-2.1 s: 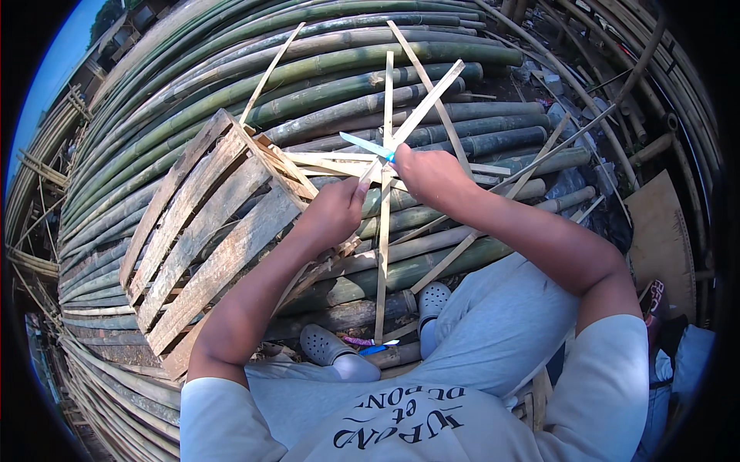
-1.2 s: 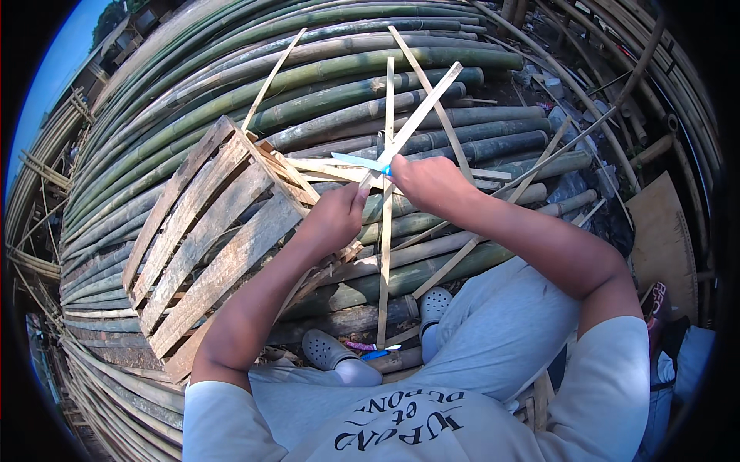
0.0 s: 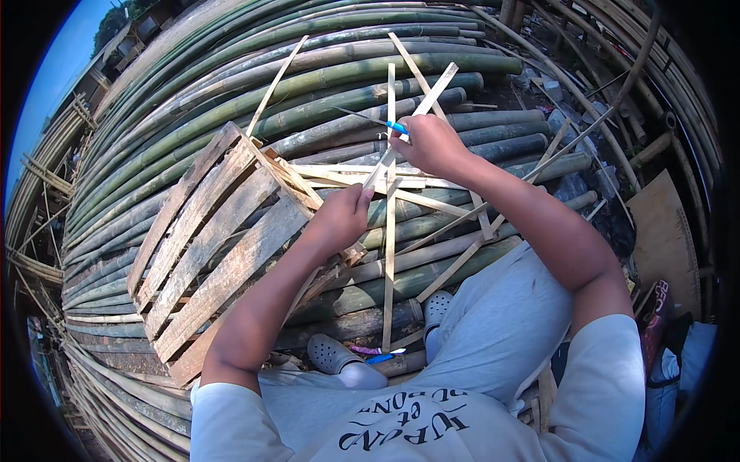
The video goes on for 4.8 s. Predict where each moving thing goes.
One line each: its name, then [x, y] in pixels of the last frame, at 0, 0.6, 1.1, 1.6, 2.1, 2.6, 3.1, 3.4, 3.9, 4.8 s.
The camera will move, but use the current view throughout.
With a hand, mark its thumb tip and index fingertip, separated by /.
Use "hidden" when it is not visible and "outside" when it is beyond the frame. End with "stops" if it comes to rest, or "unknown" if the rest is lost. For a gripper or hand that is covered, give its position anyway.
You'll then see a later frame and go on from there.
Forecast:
knife with blue handle: [387, 124] [411, 100] [459, 133] [444, 104] [460, 101] [459, 100] [460, 103] [449, 92] [423, 116] [377, 172]
right hand: [394, 141]/[402, 138] [398, 129]/[406, 133] [460, 141]/[467, 139] [440, 108]/[443, 122] [449, 114]/[457, 118] [463, 82]/[459, 113] [462, 83]/[468, 110] [460, 101]/[463, 88] [434, 125]/[441, 118] [390, 175]/[404, 169]

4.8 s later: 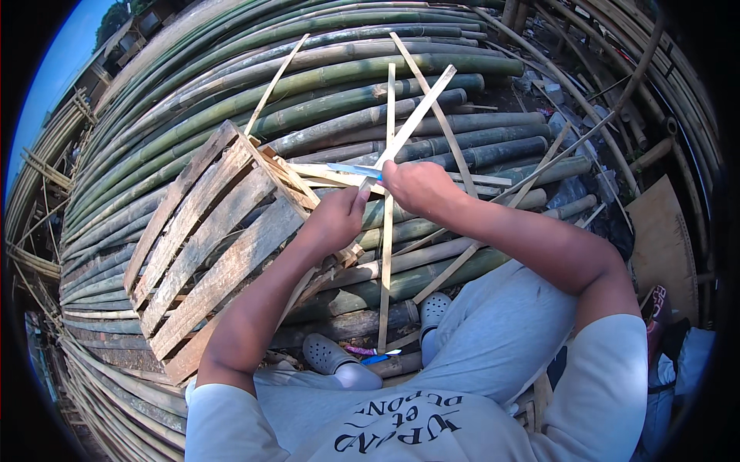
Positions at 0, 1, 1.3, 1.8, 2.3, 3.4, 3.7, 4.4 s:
knife with blue handle: [373, 173] [383, 147] [379, 159] [387, 137] [373, 165] [392, 128] [376, 140] [371, 130]
right hand: [386, 177]/[401, 171] [392, 161]/[407, 159] [393, 163]/[408, 161] [400, 147]/[412, 147] [388, 168]/[403, 165] [392, 137]/[406, 133] [395, 143]/[404, 142] [385, 142]/[396, 136]

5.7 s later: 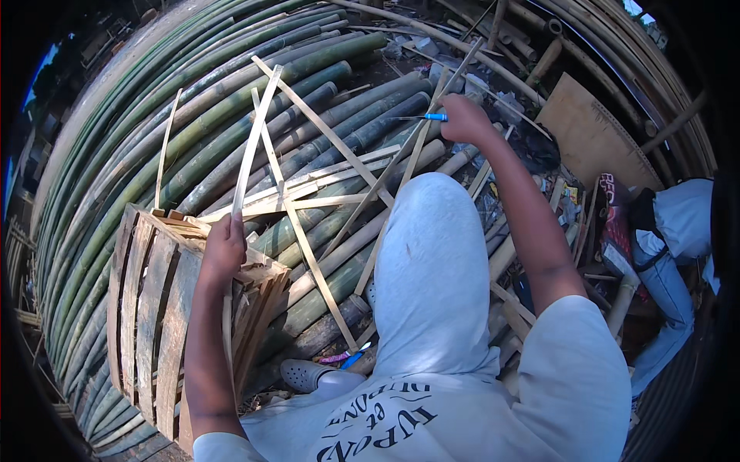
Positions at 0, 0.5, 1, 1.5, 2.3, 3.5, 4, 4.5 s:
long pale bamboo strip: [240, 191] [220, 190] [219, 187] [219, 187] [218, 188] [219, 191] [217, 190] [224, 193]
knife with blue handle: [427, 117] [536, 258] [521, 280] [518, 279] [573, 261] [577, 239] [528, 271] [524, 275]
black smartphone: [524, 291] [524, 291] [519, 282] [516, 282] [555, 269] [556, 256] [525, 276] [523, 277]
left hand: [239, 216]/[242, 240] [217, 211]/[217, 232] [214, 212]/[216, 232] [214, 212]/[217, 231] [213, 209]/[214, 231] [216, 210]/[217, 233] [213, 211]/[215, 231] [220, 211]/[222, 233]
right hand: [432, 113]/[438, 117] [524, 265]/[537, 275] [515, 297]/[527, 289] [512, 299]/[524, 290] [558, 267]/[550, 266] [570, 253]/[550, 235] [521, 291]/[535, 287] [517, 292]/[533, 287]

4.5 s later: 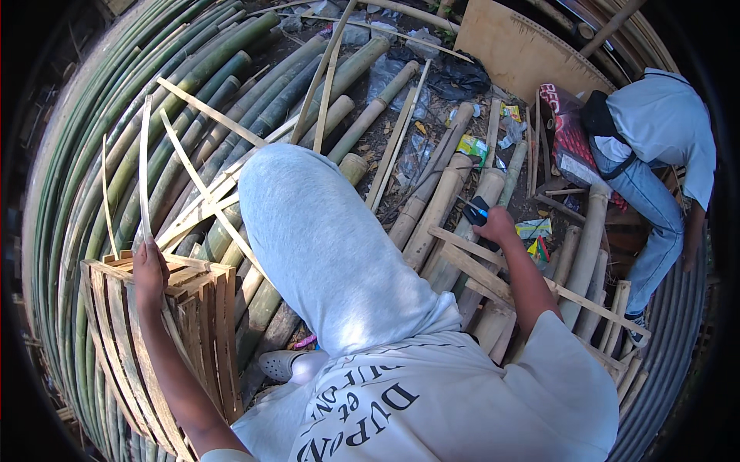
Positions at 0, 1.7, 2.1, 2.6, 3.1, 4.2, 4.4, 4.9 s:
long pale bamboo strip: [146, 219] [176, 224] [177, 226] [177, 227] [171, 224] [177, 226] stops
knife with blue handle: [478, 209] [181, 188] [180, 197] [182, 220] [177, 196] [182, 197] [183, 207] [181, 204]
left hand: [148, 236]/[156, 255] [177, 243]/[180, 253] [178, 242]/[180, 252] [177, 242]/[180, 252] [171, 240]/[175, 252] [176, 238]/[186, 253] stops
right hand: [474, 229]/[491, 220] [196, 189]/[201, 183] [197, 191]/[202, 189] [201, 196]/[205, 193] [197, 200]/[200, 196] [188, 202]/[201, 185] [192, 212]/[202, 195] [194, 200]/[201, 193]

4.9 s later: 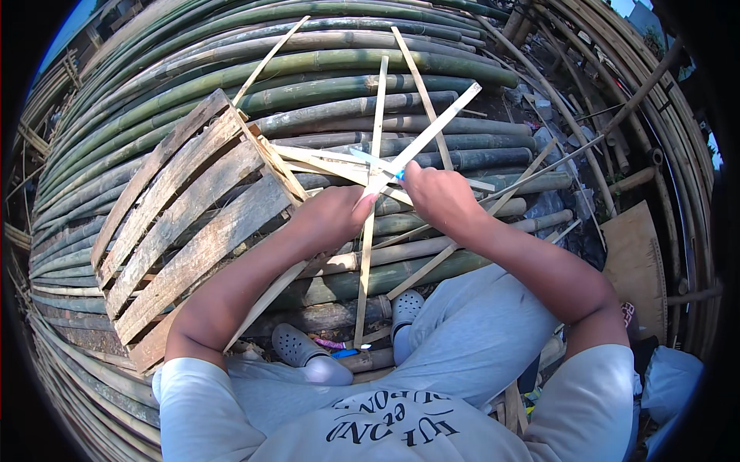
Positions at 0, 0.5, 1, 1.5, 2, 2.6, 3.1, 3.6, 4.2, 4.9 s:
long pale bamboo strip: [375, 186] [373, 191] [374, 190] [378, 185] [380, 186] [377, 187] [376, 186] [377, 186] [376, 181] [377, 202]
knife with blue handle: [392, 170] [382, 184] [392, 176] [406, 167] [434, 141] [443, 122] [453, 121] [486, 108] [525, 146] [412, 162]
left hand: [374, 195]/[358, 208] [375, 197]/[356, 210] [372, 197]/[354, 211] [372, 196]/[355, 210] [375, 197]/[359, 211] [374, 197]/[358, 212] [372, 197]/[355, 213] [371, 197]/[353, 213] [369, 195]/[355, 210] [370, 214]/[357, 225]
right hand: [408, 181]/[420, 184] [404, 183]/[420, 182] [414, 169]/[430, 169] [418, 173]/[436, 171] [440, 158]/[455, 156] [449, 137]/[464, 136] [472, 122]/[484, 124] [494, 112]/[505, 115] [530, 148]/[534, 161] [404, 168]/[421, 191]

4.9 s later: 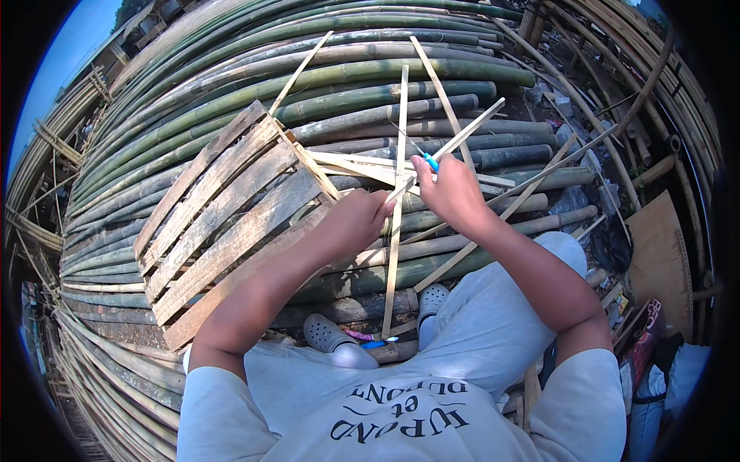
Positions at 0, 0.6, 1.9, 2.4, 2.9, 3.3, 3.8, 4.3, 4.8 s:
long pale bamboo strip: [397, 193] [351, 222] [346, 212] [349, 206] [353, 204] [359, 200] [362, 197] [364, 193] [363, 191]
knife with blue handle: [425, 157] [432, 157] [383, 201] [386, 194] [394, 177] [393, 175] [387, 182] [377, 193] [378, 184]
left hand: [391, 203]/[380, 214] [328, 240]/[333, 215] [342, 218]/[335, 215] [345, 218]/[346, 207] [345, 214]/[347, 210] [352, 205]/[353, 206] [357, 199]/[351, 218] [357, 198]/[352, 218] [356, 197]/[356, 213]
right hand: [418, 161]/[435, 182] [422, 164]/[430, 190] [397, 198]/[415, 199] [389, 210]/[406, 208] [399, 185]/[410, 190] [394, 183]/[406, 190] [390, 190]/[405, 195] [380, 202]/[398, 198] [378, 194]/[398, 194]

